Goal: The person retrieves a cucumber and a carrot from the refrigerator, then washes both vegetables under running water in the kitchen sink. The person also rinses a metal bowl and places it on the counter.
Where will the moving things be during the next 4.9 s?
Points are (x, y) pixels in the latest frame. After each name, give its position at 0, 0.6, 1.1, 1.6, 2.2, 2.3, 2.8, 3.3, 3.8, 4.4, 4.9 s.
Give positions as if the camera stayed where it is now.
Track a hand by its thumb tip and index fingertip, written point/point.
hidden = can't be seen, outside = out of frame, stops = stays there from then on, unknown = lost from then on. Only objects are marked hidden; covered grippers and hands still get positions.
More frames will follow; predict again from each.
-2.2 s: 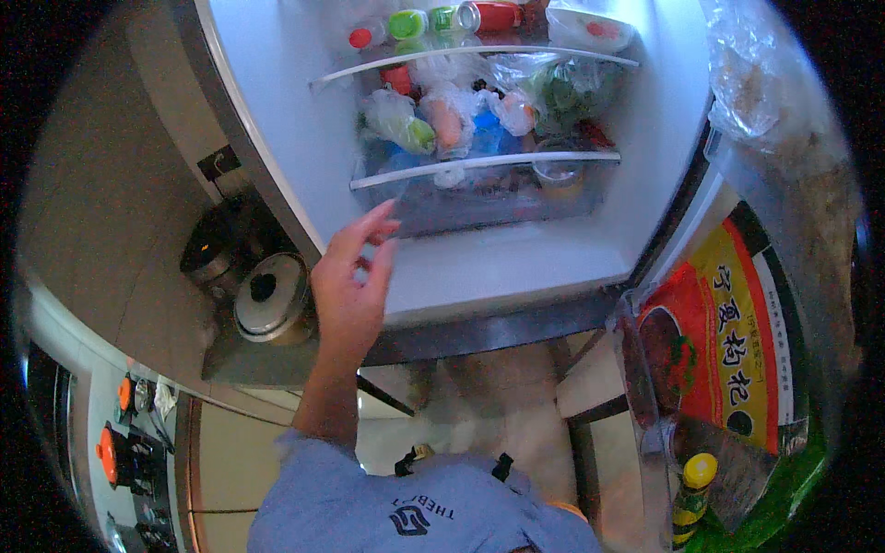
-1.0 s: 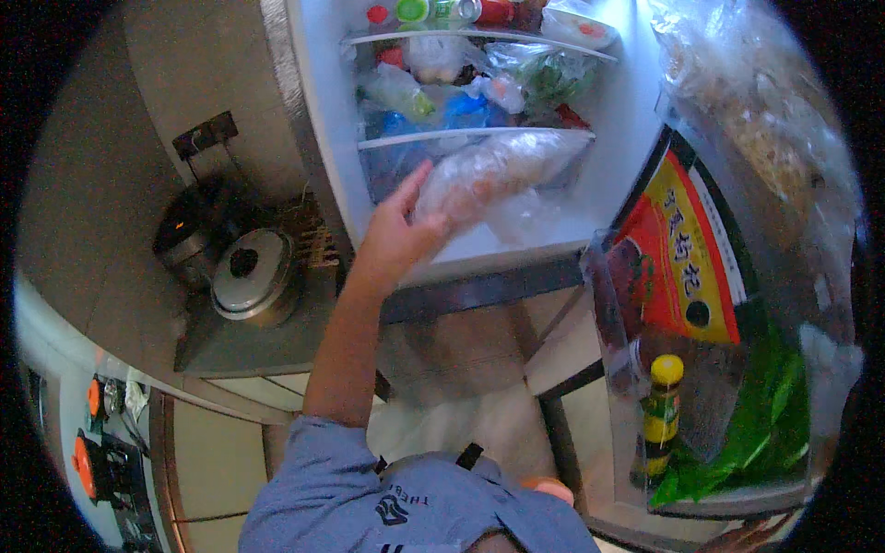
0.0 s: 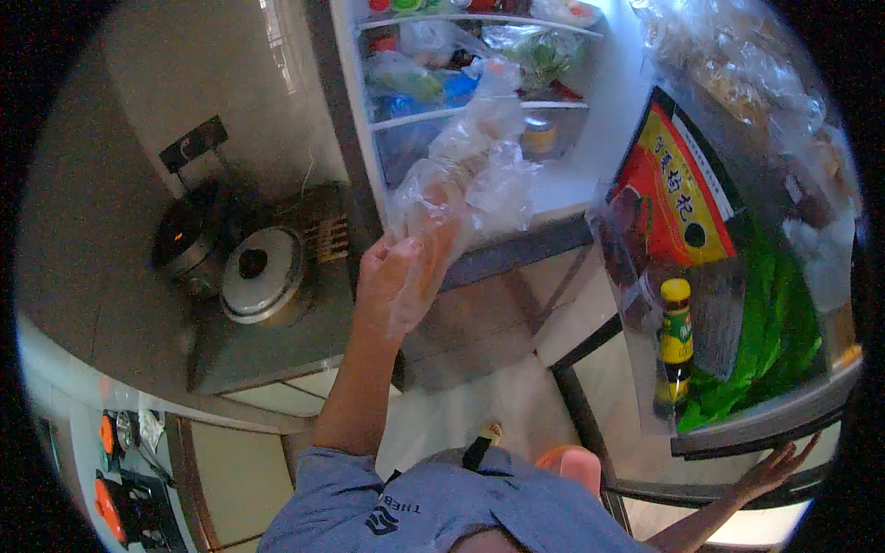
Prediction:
long orange vegetable wrapped in plastic: (454, 191) (457, 67) (460, 67) (465, 76) (465, 76) (465, 76) (465, 76) hidden hidden hidden hidden
cut carrot piece: (515, 75) (515, 75) (515, 75) (508, 77) (496, 67) (503, 74) (457, 295) outside outside outside hidden
clear plastic bag: (513, 75) (513, 75) (513, 75) (508, 75) (486, 67) (493, 75) (437, 292) outside outside outside hidden
refrigerator door: (740, 256) (716, 215) (716, 218) (716, 218) (716, 218) (716, 218) (724, 241) (650, 215) (565, 196) (662, 400) (662, 400)
left hand: (432, 234)/(430, 207) (439, 95)/(425, 74) (461, 83)/(442, 66) (497, 85)/(482, 78) (423, 57)/(431, 56) (417, 71)/(430, 66) (373, 244)/(397, 236) (242, 506)/(252, 496) outside outside unknown
right hand: (795, 444)/(814, 437) (801, 406)/(819, 405) (798, 414)/(815, 415) (796, 425)/(814, 428) (797, 421)/(816, 424) (799, 417)/(820, 418) (750, 469)/(774, 449) (596, 333)/(586, 281) (440, 242)/(419, 183) outside unknown

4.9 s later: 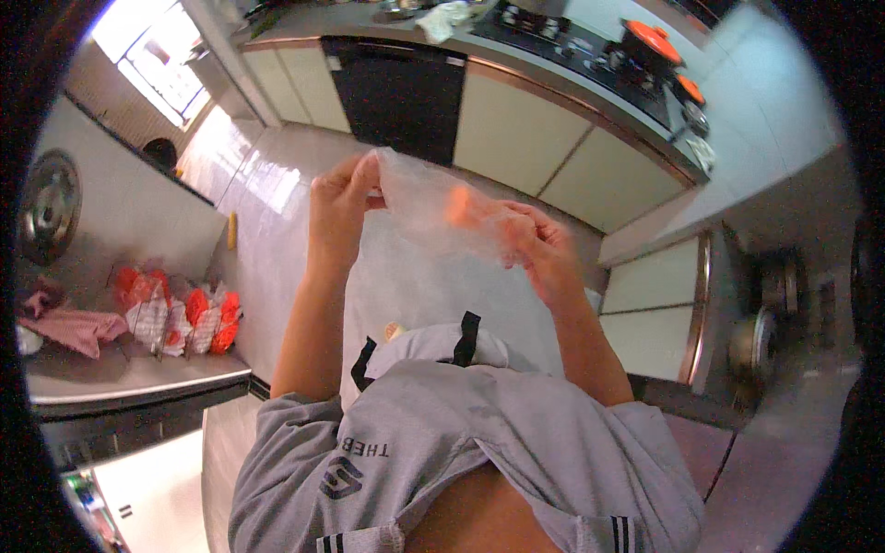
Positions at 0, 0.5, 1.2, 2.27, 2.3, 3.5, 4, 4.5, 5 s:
cut carrot piece: (484, 217) (328, 169) (258, 121) (169, 146) (165, 149) (100, 216) (113, 189) (122, 167) (146, 140)
clear plastic bag: (442, 210) (252, 195) (220, 133) (137, 158) (136, 159) (98, 206) (104, 193) (119, 200) (145, 314)
left hand: (373, 153)/(388, 178) (202, 187)/(213, 177) (212, 159)/(204, 152) (157, 148)/(150, 152) (155, 152)/(149, 156) (100, 226)/(101, 223) (109, 208)/(112, 200) (126, 215)/(129, 207) (141, 336)/(143, 350)
right hand: (520, 223)/(502, 206) (350, 155)/(332, 171) (268, 107)/(260, 123) (178, 125)/(181, 144) (174, 127)/(177, 146) (119, 167)/(116, 170) (115, 182)/(110, 182) (120, 151)/(121, 157) (144, 123)/(146, 130)

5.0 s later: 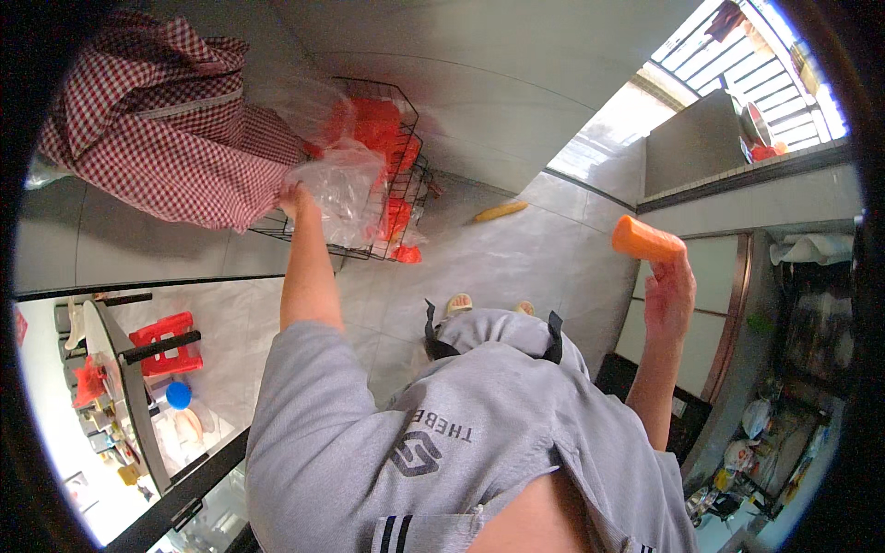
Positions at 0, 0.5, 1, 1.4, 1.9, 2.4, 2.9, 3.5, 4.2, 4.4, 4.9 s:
cut carrot piece: (647, 242) (645, 248) (672, 240) (722, 231) (741, 168) (716, 66) (707, 26) (734, 17) (724, 49) (729, 55) (754, 89)
clear plastic bag: (336, 191) (346, 186) (313, 194) (327, 194) (375, 173) hidden hidden hidden hidden hidden hidden
left hand: (304, 182)/(290, 182) (347, 203)/(343, 179) (258, 201)/(248, 206) (281, 192)/(269, 202) (469, 207)/(466, 208) (708, 55)/(709, 62) (695, 8)/(713, 28) (732, 8)/(732, 24) (728, 46)/(728, 54) (735, 54)/(734, 62) (760, 94)/(756, 98)
right hand: (686, 252)/(669, 236) (678, 259)/(663, 248) (699, 250)/(689, 242) (744, 238)/(734, 231) (759, 177)/(751, 168) (721, 81)/(726, 70) (737, 83)/(738, 78) (745, 71)/(746, 72) (747, 94)/(748, 98) (751, 102)/(754, 107) (756, 115)/(760, 120)

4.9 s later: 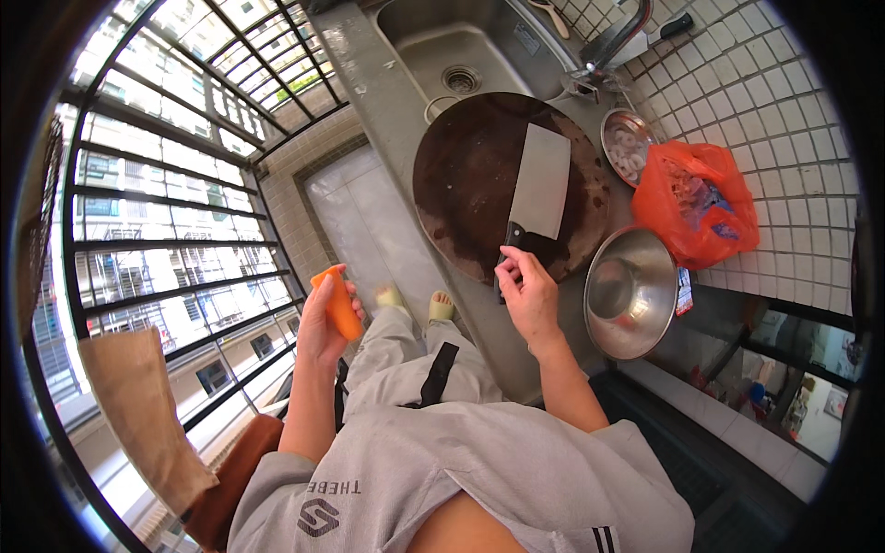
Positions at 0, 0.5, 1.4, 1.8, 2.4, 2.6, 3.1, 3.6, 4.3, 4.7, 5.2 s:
cut carrot piece: (339, 304) (272, 169) (393, 74) (376, 28) (399, 35) (417, 43) (505, 30) (496, 29) (485, 27) (498, 27) (498, 28)
cleaver with black handle: (536, 194) (543, 193) (546, 233) (467, 83) (544, 168) (544, 120) stops
left hand: (325, 275)/(342, 268) (264, 141)/(289, 142) (407, 46)/(421, 65) (389, 5)/(406, 21) (413, 13)/(426, 30) (433, 23)/(448, 42) (514, 6)/(523, 24) (501, 16)/(507, 29) (476, 10)/(480, 34) (483, 31)/(497, 40) (494, 11)/(512, 28)
right hand: (500, 272)/(505, 252) (505, 267)/(533, 260) (505, 300)/(530, 300) (435, 153)/(470, 144) (502, 255)/(532, 242) (550, 174)/(575, 155) (570, 115)/(585, 104) (499, 4)/(501, 13) (509, 0)/(503, 5) (493, 3)/(503, 10) (496, 10)/(503, 21)

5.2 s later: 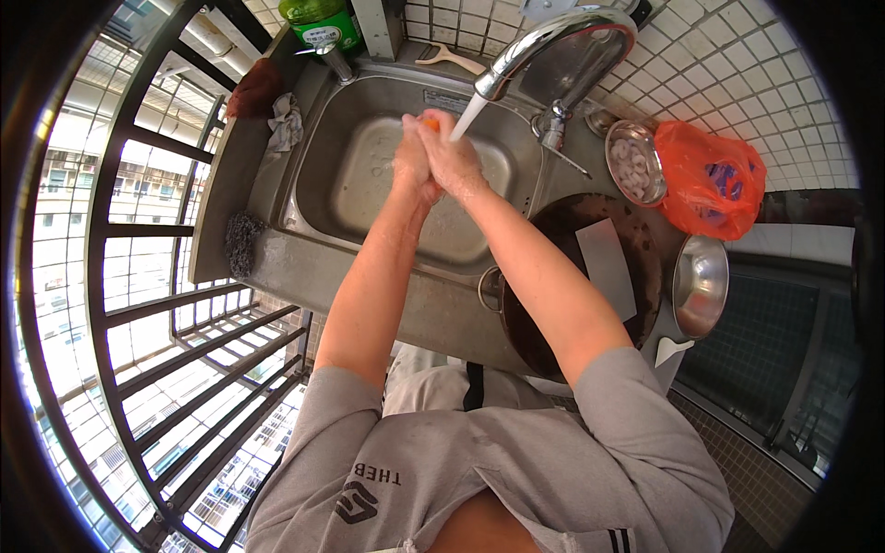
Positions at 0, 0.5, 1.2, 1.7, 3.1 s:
cut carrot piece: (433, 135) (437, 165) (441, 159) (428, 170) (456, 186)
left hand: (409, 118)/(436, 116) (431, 140)/(435, 133) (445, 155)/(420, 134) (412, 151)/(420, 137) (456, 197)/(465, 167)
right hand: (421, 125)/(427, 119) (437, 130)/(427, 148) (435, 128)/(425, 146) (427, 126)/(422, 132) (603, 254)/(601, 240)

